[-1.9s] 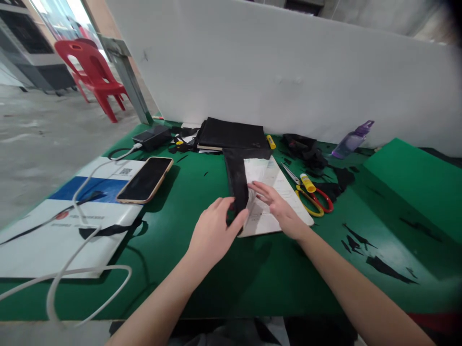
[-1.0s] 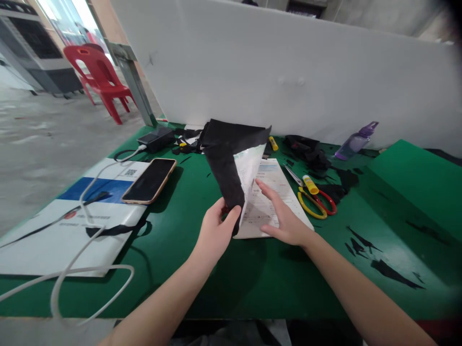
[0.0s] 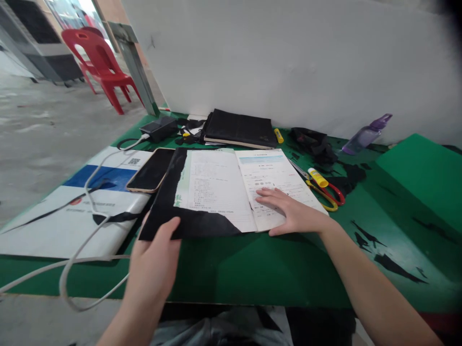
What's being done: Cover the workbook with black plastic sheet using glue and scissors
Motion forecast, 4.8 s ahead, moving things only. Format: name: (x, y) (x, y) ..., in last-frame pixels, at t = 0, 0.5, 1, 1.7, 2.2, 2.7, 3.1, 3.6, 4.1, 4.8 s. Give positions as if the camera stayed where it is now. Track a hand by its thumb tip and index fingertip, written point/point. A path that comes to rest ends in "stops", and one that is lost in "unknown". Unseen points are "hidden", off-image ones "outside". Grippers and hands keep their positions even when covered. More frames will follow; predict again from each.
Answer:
left hand: (177, 215)/(175, 199) (165, 227)/(176, 211) (152, 225)/(169, 212) (154, 225)/(169, 219) (154, 222)/(168, 212) (159, 221)/(169, 215) (167, 223)/(170, 215) (169, 226)/(171, 216) (169, 230)/(173, 221) (145, 260)/(168, 247)
right hand: (271, 235)/(256, 199) (239, 230)/(232, 217) (205, 235)/(197, 224) (197, 229)/(194, 230) (185, 241)/(190, 240) (190, 260)/(198, 264) (183, 274)/(189, 274) (221, 241)/(220, 233) (225, 247)/(220, 240) (229, 234)/(224, 234)

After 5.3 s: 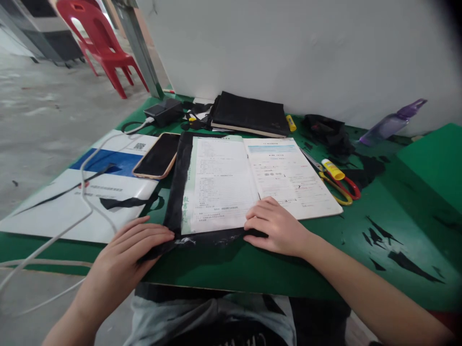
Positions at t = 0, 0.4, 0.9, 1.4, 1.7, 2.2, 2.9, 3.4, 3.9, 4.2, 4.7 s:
left hand: (161, 249)/(173, 240) (161, 247)/(172, 237) (167, 241)/(173, 234) (170, 232)/(168, 228) (169, 229)/(167, 226) (243, 283)/(256, 255) (249, 269)/(250, 236) (231, 265)/(240, 234) (196, 261)/(211, 230) stops
right hand: (247, 236)/(247, 229) (254, 228)/(251, 224) (249, 224)/(249, 226) (250, 222)/(254, 227) (250, 223)/(254, 227) (246, 222)/(252, 227) (256, 224)/(255, 225) (251, 230)/(246, 230) (249, 233)/(243, 235) (246, 252)/(241, 249) (222, 289)/(219, 233)

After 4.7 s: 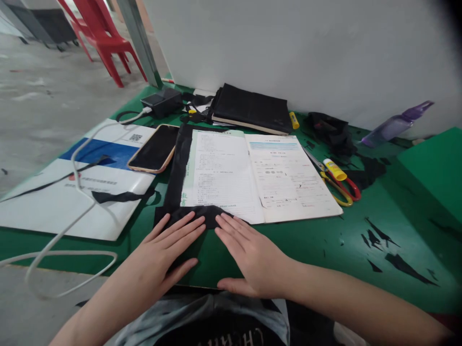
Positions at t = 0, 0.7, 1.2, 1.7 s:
left hand: (194, 260)/(208, 226) (208, 276)/(212, 243) (170, 264)/(162, 238) (140, 247)/(136, 216)
right hand: (220, 288)/(218, 231) (226, 266)/(217, 224) (223, 269)/(216, 225) (226, 257)/(215, 225)

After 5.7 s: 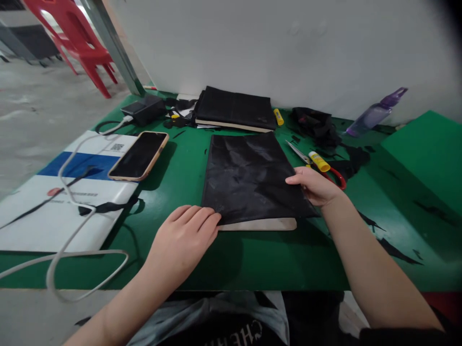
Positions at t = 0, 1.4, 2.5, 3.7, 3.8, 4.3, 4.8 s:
left hand: (216, 225)/(220, 219) (219, 226)/(223, 220) (214, 228)/(222, 226) (207, 228)/(216, 227) (206, 229)/(216, 227) (193, 241)/(212, 232) (222, 236)/(226, 217)

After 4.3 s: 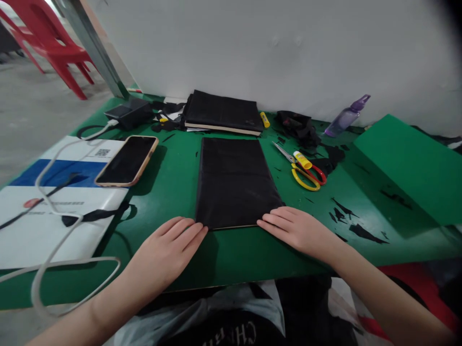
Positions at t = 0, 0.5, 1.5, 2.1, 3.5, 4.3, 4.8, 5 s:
workbook with black plastic cover: (234, 181) (234, 180) (235, 179) (235, 179) (215, 180) stops
left hand: (190, 241)/(208, 231) (218, 234)/(221, 216) (240, 260)/(246, 222) (237, 263)/(244, 223) (228, 227)/(229, 204) (236, 227)/(244, 204) stops
right hand: (278, 227)/(259, 222) (282, 229)/(262, 223) (294, 223)/(275, 216) (291, 226)/(273, 217) (269, 227)/(255, 220) (275, 217)/(258, 213) (262, 218)/(250, 213) (263, 219)/(252, 213)

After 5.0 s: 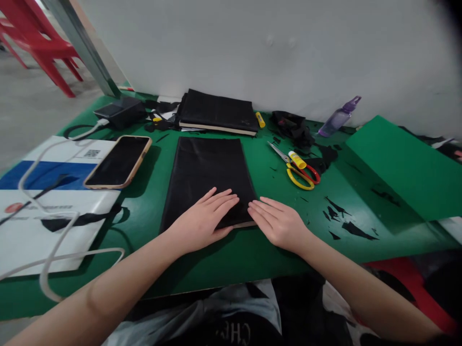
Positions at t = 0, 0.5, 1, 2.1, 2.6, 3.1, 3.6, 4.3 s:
left hand: (230, 225)/(241, 202) (227, 224)/(246, 211) (228, 221)/(244, 206) (227, 220)/(243, 203) stops
right hand: (259, 219)/(248, 213) (267, 213)/(254, 205) (264, 207)/(264, 201) (257, 221)/(256, 220) (263, 213)/(256, 219) (269, 207)/(262, 212) (263, 211)/(253, 201) (256, 206)/(244, 203)

